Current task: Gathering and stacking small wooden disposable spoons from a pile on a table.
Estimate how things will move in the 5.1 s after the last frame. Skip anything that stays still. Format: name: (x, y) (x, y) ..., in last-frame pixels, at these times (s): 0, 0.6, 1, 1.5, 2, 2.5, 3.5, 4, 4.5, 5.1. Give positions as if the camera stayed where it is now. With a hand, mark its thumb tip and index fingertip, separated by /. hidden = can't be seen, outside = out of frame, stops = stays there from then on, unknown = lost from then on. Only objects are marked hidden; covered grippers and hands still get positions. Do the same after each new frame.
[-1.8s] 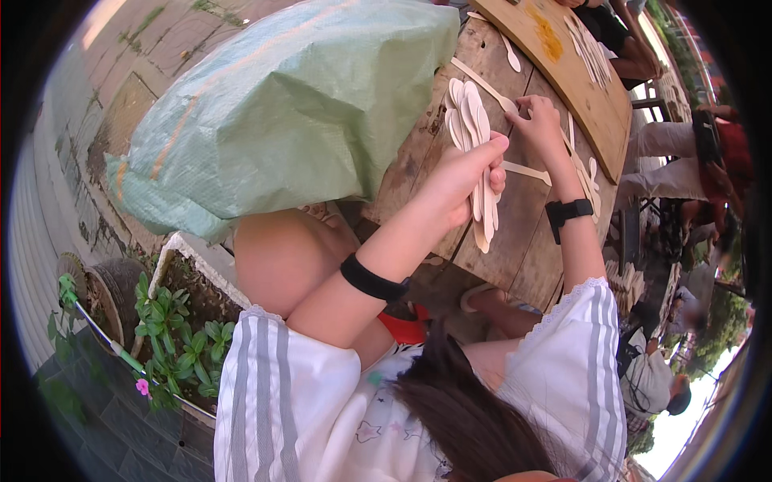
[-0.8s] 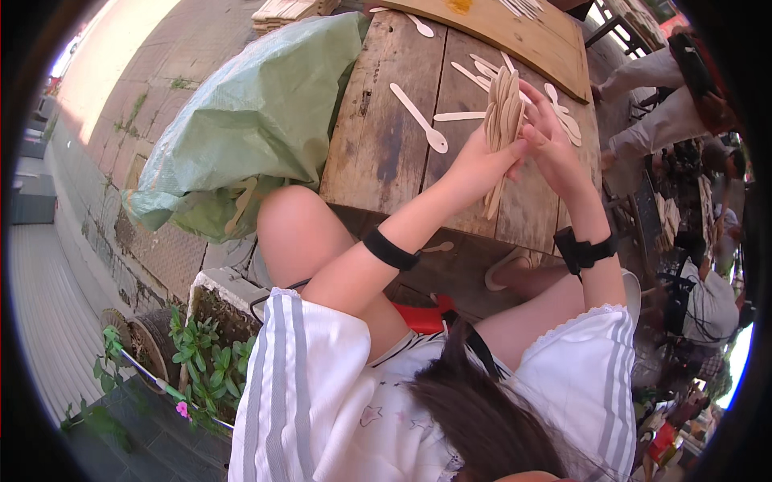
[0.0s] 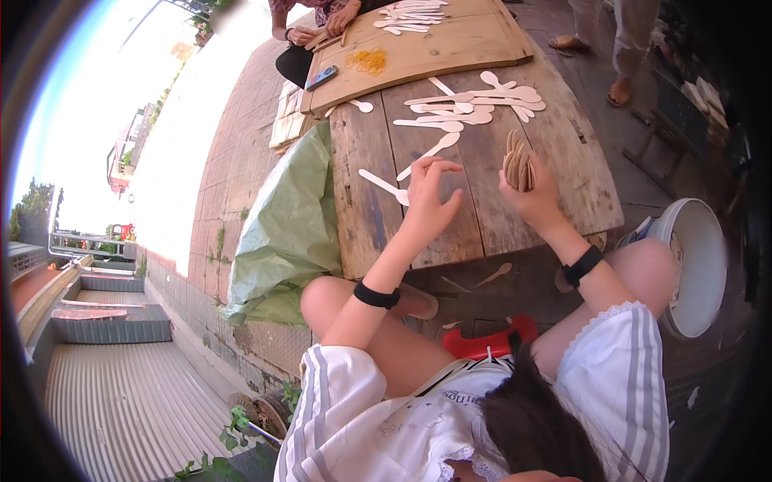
stacked bundle of wooden spoons: (519, 164) (575, 149) (558, 143) (506, 153) (570, 120) (557, 130) (567, 122) (578, 118) (517, 132) (551, 128)
wooden spoon: (428, 124) (428, 124) (431, 130) (465, 126) hidden hidden hidden hidden hidden hidden
wooden spoon: hidden hidden hidden hidden (469, 114) (466, 106) (528, 115) (485, 132) hidden hidden
wooden spoon: hidden hidden hidden hidden hidden hidden (483, 104) (442, 100) (423, 114) hidden
left hand: (457, 195)/(455, 166) (413, 134)/(408, 129) (412, 139)/(409, 133) (455, 159)/(454, 157) (453, 118)/(454, 103) (458, 124)/(450, 123) (480, 123)/(489, 134) (432, 126)/(424, 122) (453, 108)/(449, 90) (434, 96)/(432, 83)
right hand: (501, 180)/(507, 155) (566, 119)/(574, 132) (547, 114)/(552, 123) (491, 137)/(476, 127) (556, 95)/(552, 97) (550, 103)/(547, 106) (559, 91)/(553, 94) (564, 90)/(552, 89) (491, 132)/(491, 124) (534, 119)/(526, 123)

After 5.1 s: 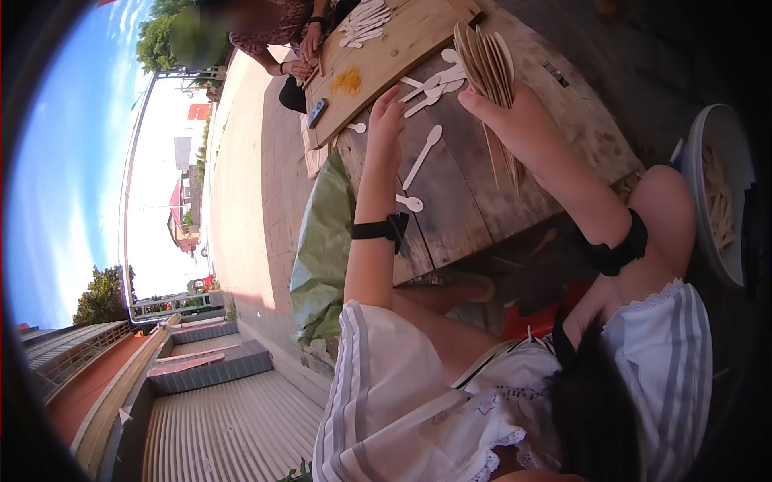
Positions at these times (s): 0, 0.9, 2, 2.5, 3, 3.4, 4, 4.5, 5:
stacked bundle of wooden spoons: (495, 99) (513, 86) (505, 97) (534, 94) (519, 96) (566, 85) (564, 84) (559, 92) (570, 84)
wooden spoon: (422, 155) (422, 155) (422, 155) (456, 128) (492, 99) hidden hidden hidden hidden
wooden spoon: hidden (443, 83) (466, 95) hidden hidden hidden hidden hidden hidden
wooden spoon: hidden hidden hidden hidden hidden hidden (513, 62) (534, 98) hidden
left hand: (399, 104)/(396, 89) (441, 88)/(440, 88) (443, 74)/(448, 84) (447, 111)/(432, 113) (488, 110)/(487, 118) (477, 62)/(469, 53) (511, 96)/(505, 101) (506, 97)/(497, 81) (470, 78)/(462, 73)
right hand: (468, 101)/(470, 104) (485, 68)/(478, 77) (470, 90)/(465, 84) (506, 71)/(500, 67) (499, 83)/(488, 78) (557, 54)/(545, 55) (544, 61)/(541, 58) (537, 71)/(529, 72) (554, 59)/(550, 63)

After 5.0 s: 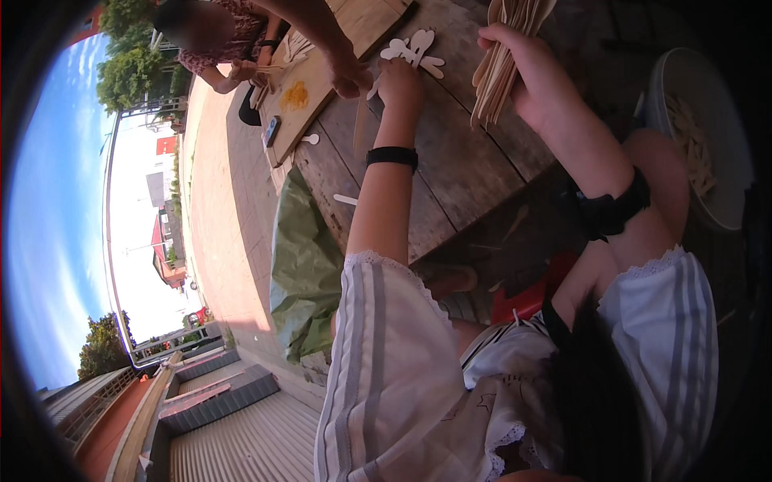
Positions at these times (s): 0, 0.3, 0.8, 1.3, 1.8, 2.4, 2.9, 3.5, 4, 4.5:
stacked bundle of wooden spoons: (507, 53) (499, 60) (501, 71) (501, 75) (486, 93) (493, 69) (482, 71) (483, 66) (456, 98) (495, 67)
wooden spoon: hidden (439, 78) (446, 104) (453, 111) (461, 85) hidden hidden hidden hidden hidden
wooden spoon: hidden (409, 62) (409, 62) (409, 62) (409, 62) (409, 52) (455, 75) hidden hidden hidden
wooden spoon: (383, 77) (383, 77) (383, 77) (383, 77) (383, 77) (383, 77) (383, 77) (429, 87) hidden hidden
wooden spoon: hidden (403, 64) (403, 64) (403, 64) (403, 64) (403, 64) (403, 64) (403, 64) (386, 73) (378, 77)
left hand: (413, 69)/(405, 66) (412, 93)/(402, 89) (440, 107)/(429, 107) (457, 115)/(442, 115) (452, 95)/(442, 104) (412, 71)/(402, 76) (444, 80)/(447, 85) (406, 101)/(398, 97) (394, 84)/(392, 70) (375, 106)/(368, 107)
right hand: (484, 31)/(482, 36) (479, 41)/(480, 46) (478, 51)/(482, 54) (478, 50)/(488, 55) (461, 77)/(457, 82) (472, 36)/(468, 41) (461, 36)/(452, 41) (454, 40)/(448, 44) (440, 107)/(444, 90) (466, 43)/(461, 54)

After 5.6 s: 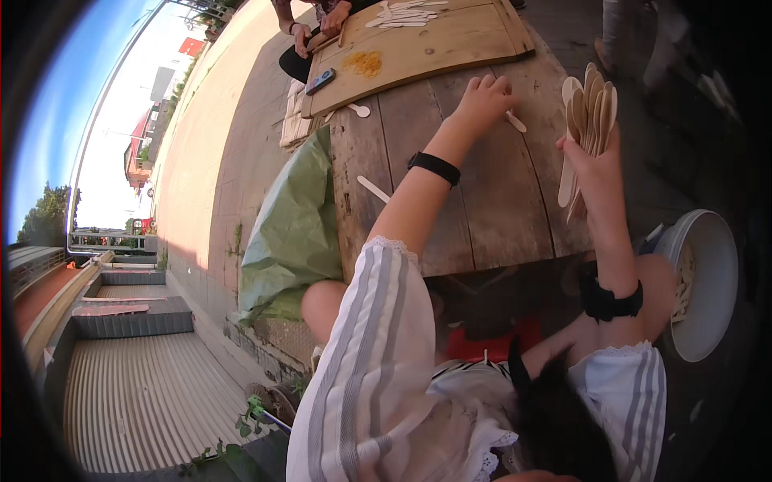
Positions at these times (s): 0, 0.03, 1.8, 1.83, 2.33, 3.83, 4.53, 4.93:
stacked bundle of wooden spoons: (587, 137) (587, 137) (526, 159) (526, 158) (515, 153) (512, 149) (515, 164) (496, 187)
wooden spoon with large dark knot: (356, 108) (356, 108) (356, 108) (356, 108) (356, 108) (386, 114) (454, 168) (455, 171)
wooden spoon: (514, 119) (512, 121) (384, 141) (386, 144) (433, 208) hidden hidden hidden
left hand: (502, 111)/(510, 105) (501, 113)/(509, 108) (373, 165)/(362, 165) (373, 168)/(362, 167) (400, 209)/(404, 201) (382, 119)/(377, 117) (466, 163)/(451, 171) (460, 156)/(440, 161)
right hand: (569, 137)/(574, 119) (569, 138)/(573, 119) (511, 139)/(505, 144) (510, 139)/(505, 144) (489, 145)/(489, 140) (520, 140)/(495, 137) (496, 164)/(471, 156) (478, 178)/(456, 164)

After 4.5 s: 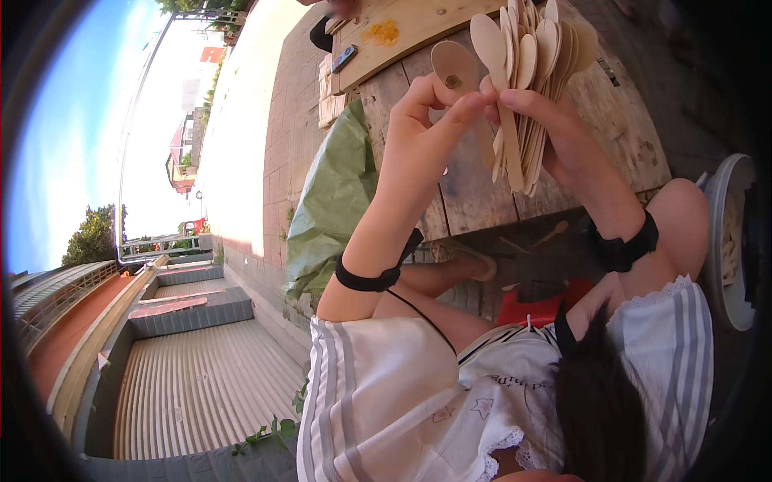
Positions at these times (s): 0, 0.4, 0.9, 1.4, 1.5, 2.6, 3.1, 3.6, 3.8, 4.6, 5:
stacked bundle of wooden spoons: (528, 92) (516, 119) (524, 105) (534, 96) (531, 99) (559, 107) (567, 94) (709, 159) (715, 212) (700, 201) (698, 196)
wooden spoon with small dark spot: (431, 166) (431, 166) (420, 161) (436, 148) (440, 149) hidden hidden hidden hidden hidden hidden
left hand: (477, 97)/(466, 108) (472, 92)/(455, 101) (420, 172)/(424, 155) (444, 152)/(435, 150) (446, 150)/(438, 152) (325, 299)/(318, 279) (325, 300)/(324, 290) (357, 227)/(352, 224) (360, 227)/(353, 223) (360, 240)/(352, 235) (354, 242)/(345, 237)
right hand: (508, 92)/(484, 91) (493, 110)/(471, 102) (519, 78)/(502, 74) (520, 71)/(506, 63) (518, 76)/(500, 63) (550, 77)/(542, 75) (555, 79)/(542, 73) (700, 136)/(687, 96) (718, 186)/(717, 143) (705, 188)/(713, 148) (700, 180)/(710, 145)

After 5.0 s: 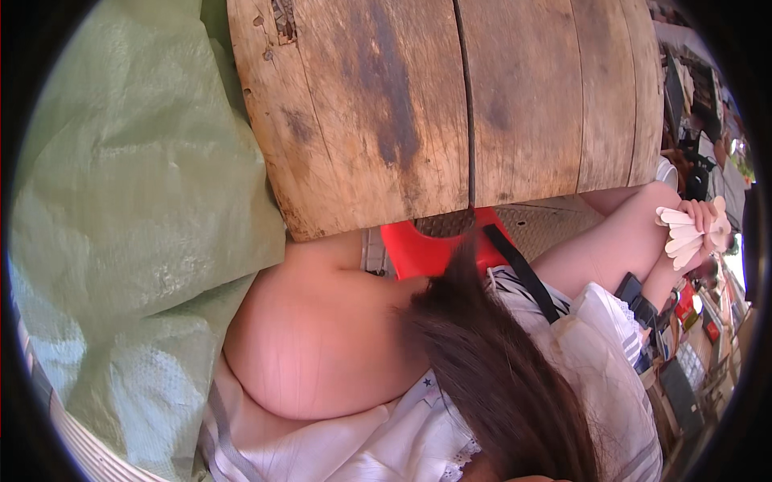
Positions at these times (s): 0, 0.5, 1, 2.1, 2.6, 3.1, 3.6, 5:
stacked bundle of wooden spoons: (694, 231) (689, 232) (678, 240) (676, 252) (672, 255) (668, 257) (684, 267) (683, 189)
loose handful of wooden spoons: hidden hidden hidden (163, 312) (191, 389) hidden outside (675, 49)
left hand: (144, 218)/(125, 213) (125, 215)/(106, 213) (89, 249)/(84, 232) (160, 330)/(148, 318) (197, 409)/(189, 393) outside outside (650, 248)/(688, 255)
right hand: (706, 235)/(713, 218) (704, 239)/(710, 218) (690, 257)/(700, 236) (690, 270)/(700, 253) unknown

